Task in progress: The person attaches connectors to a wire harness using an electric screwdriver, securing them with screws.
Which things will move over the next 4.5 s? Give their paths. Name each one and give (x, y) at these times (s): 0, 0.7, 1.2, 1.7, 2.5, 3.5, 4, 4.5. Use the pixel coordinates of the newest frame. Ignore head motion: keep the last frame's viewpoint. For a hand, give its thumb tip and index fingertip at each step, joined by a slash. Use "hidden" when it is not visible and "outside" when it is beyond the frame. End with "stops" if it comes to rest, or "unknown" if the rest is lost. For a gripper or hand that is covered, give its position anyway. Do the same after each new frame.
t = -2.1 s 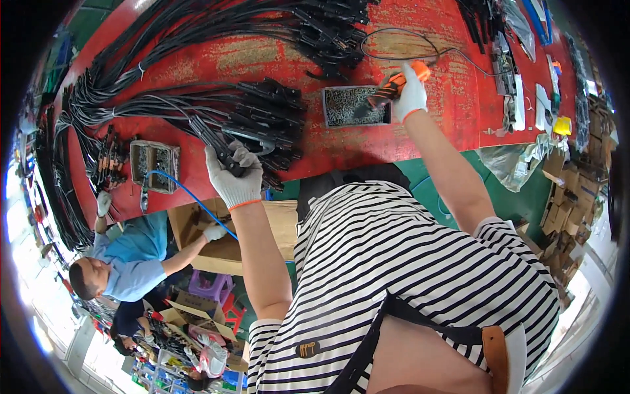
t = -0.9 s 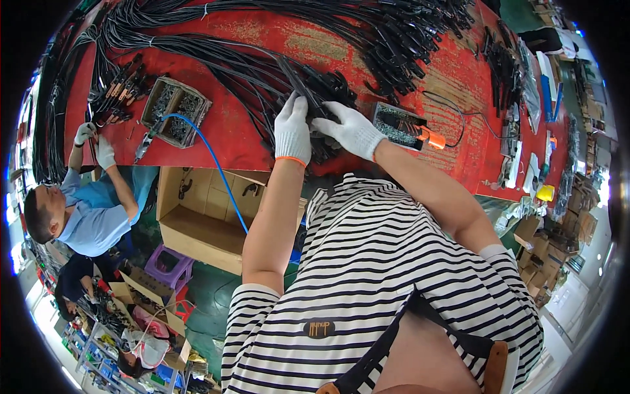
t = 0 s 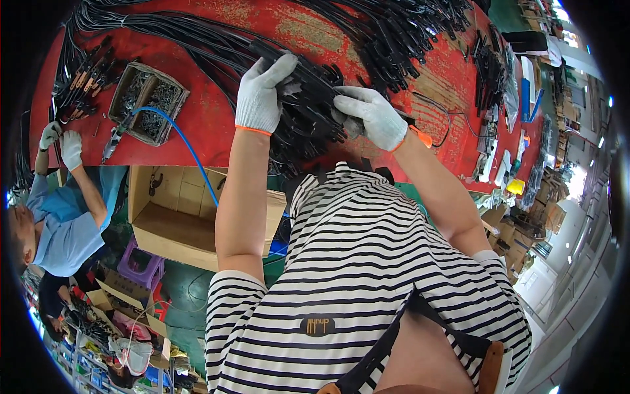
black clamp connector with cable: (301, 77) (300, 76) (292, 74) (299, 80) (299, 79) (286, 85) (286, 84) (289, 79)
left hand: (288, 58)/(289, 55) (271, 57)/(279, 53) (269, 59)/(274, 54) (276, 50)/(279, 52) (260, 54)/(273, 43) (238, 53)/(258, 53) (212, 56)/(257, 54) (252, 35)/(265, 42)
right hand: (337, 99)/(327, 101) (334, 76)/(313, 84) (326, 70)/(319, 74) (325, 79)/(313, 82) (328, 67)/(307, 93) (335, 72)/(305, 88) (312, 119)/(317, 82) (313, 114)/(322, 78)

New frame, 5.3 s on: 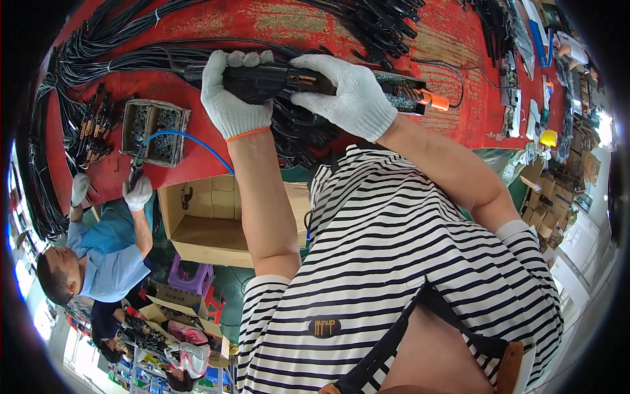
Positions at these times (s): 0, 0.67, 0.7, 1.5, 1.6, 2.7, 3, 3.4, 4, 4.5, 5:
black clamp connector with cable: (262, 80) (256, 75) (255, 76) (260, 81) (259, 82) (261, 77) (266, 75) (294, 109) hidden hidden hidden
tied bundle of black cables with connectors: (274, 98) (274, 98) (274, 98) (274, 98) (274, 98) (274, 98) (274, 98) (274, 98) (269, 84) (258, 89) (260, 90)
left hand: (216, 57)/(228, 60) (205, 60)/(218, 55) (203, 61)/(218, 55) (211, 63)/(222, 65) (209, 65)/(221, 66) (205, 62)/(217, 70) (215, 56)/(233, 48) (278, 110)/(267, 111) (251, 141)/(251, 147) (257, 125)/(273, 123) (259, 130)/(277, 123)
right hand: (299, 100)/(297, 64) (295, 94)/(293, 59) (294, 95)/(293, 60) (298, 99)/(295, 61) (297, 100)/(294, 63) (295, 100)/(293, 61) (303, 94)/(301, 61) (328, 134)/(324, 113) (324, 48)/(324, 43) (306, 64)/(303, 68) (313, 60)/(306, 71)

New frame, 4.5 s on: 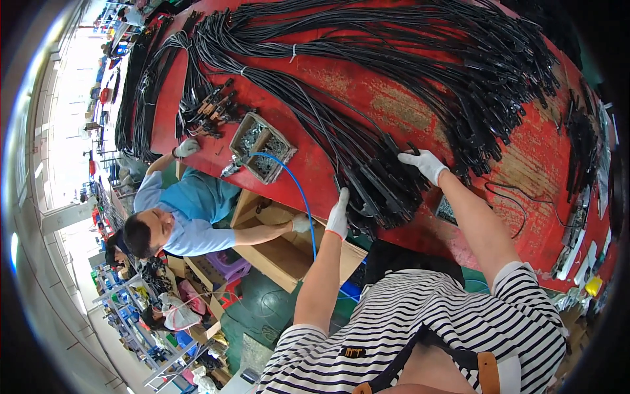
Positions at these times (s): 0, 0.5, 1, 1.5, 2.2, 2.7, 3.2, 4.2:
tied bundle of black cables with connectors: (354, 163) (351, 164) (369, 162) (361, 160) (358, 160) (367, 155) (467, 88) (408, 87)
left hand: (342, 189)/(357, 191) (342, 193)/(359, 194) (333, 190)/(352, 188) (344, 188)/(349, 191) (339, 163)/(354, 161) (351, 150)/(360, 152) (452, 54)/(476, 64) (424, 103)/(406, 100)
right hand: (399, 157)/(398, 157) (407, 156)/(398, 162) (406, 158)/(398, 162) (403, 163)/(400, 164) (370, 146)/(370, 162) (366, 141)/(363, 153) (458, 63)/(455, 74) (508, 114)/(511, 99)

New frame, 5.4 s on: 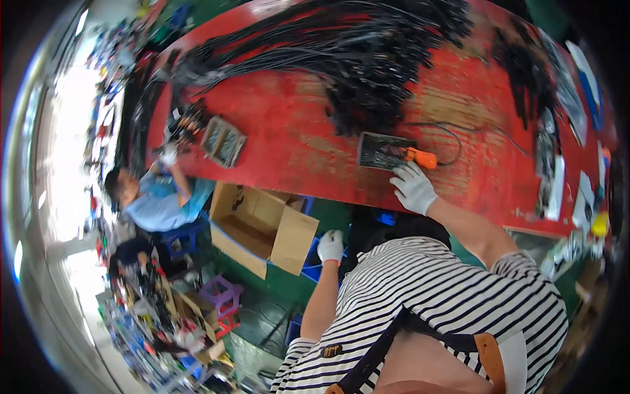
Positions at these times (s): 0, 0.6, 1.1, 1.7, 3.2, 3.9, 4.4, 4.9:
left hand: (338, 231)/(334, 231) (347, 269)/(343, 268) (335, 244)/(334, 244) (342, 277)/(345, 278) (356, 281)/(357, 281) (369, 294)/(373, 295) (338, 276)/(339, 276) (380, 302)/(388, 301)
right hand: (398, 192)/(394, 181) (388, 214)/(380, 202) (391, 200)/(392, 192) (348, 201)/(345, 190) (327, 196)/(312, 192) (330, 195)/(314, 190) (327, 191)/(314, 186) (327, 189)/(310, 187)

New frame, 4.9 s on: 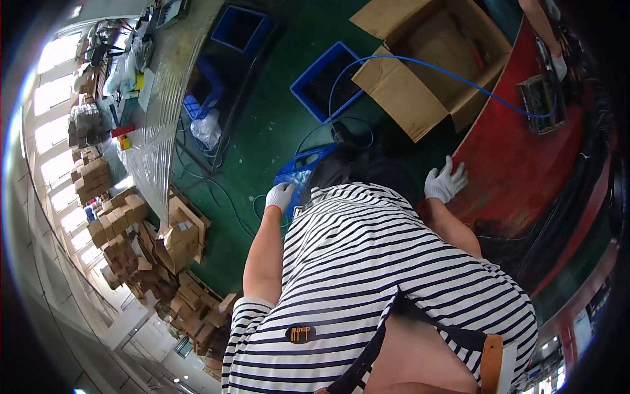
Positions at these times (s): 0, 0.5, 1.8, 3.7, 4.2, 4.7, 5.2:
left hand: (293, 184)/(290, 187) (289, 164)/(287, 165) (260, 160)/(259, 156) (274, 91)/(273, 91) (290, 101)/(301, 103) (301, 99)/(297, 99) (297, 102)/(296, 102)
right hand: (437, 169)/(449, 156) (435, 173)/(447, 163) (399, 166)/(402, 169) (360, 184)/(362, 185) (382, 191)/(387, 189) (468, 283)/(469, 280) (414, 162)/(420, 160)

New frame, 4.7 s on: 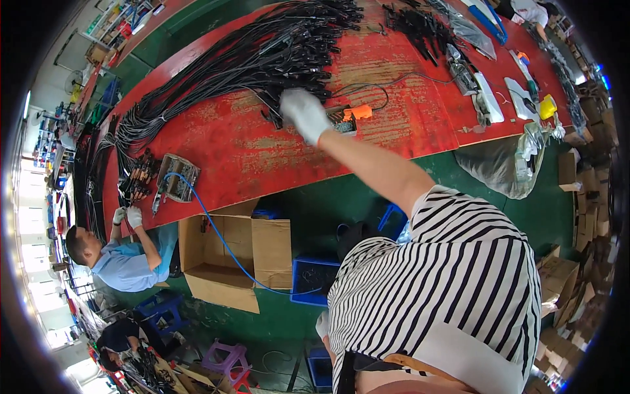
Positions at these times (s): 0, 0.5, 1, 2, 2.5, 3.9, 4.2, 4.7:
left hand: (323, 307)/(327, 308) (322, 311)/(326, 310) (341, 318)/(345, 318) (309, 311)/(309, 308) (341, 353)/(341, 354) (348, 347)/(350, 344) (347, 345)/(349, 344) (293, 307)/(296, 307)
right hand: (288, 106)/(288, 106) (287, 216)/(285, 209) (284, 205)/(278, 187) (350, 236)/(353, 229) (391, 274)/(393, 270) (342, 277)/(341, 266) (310, 242)/(305, 233) (267, 183)/(258, 170)

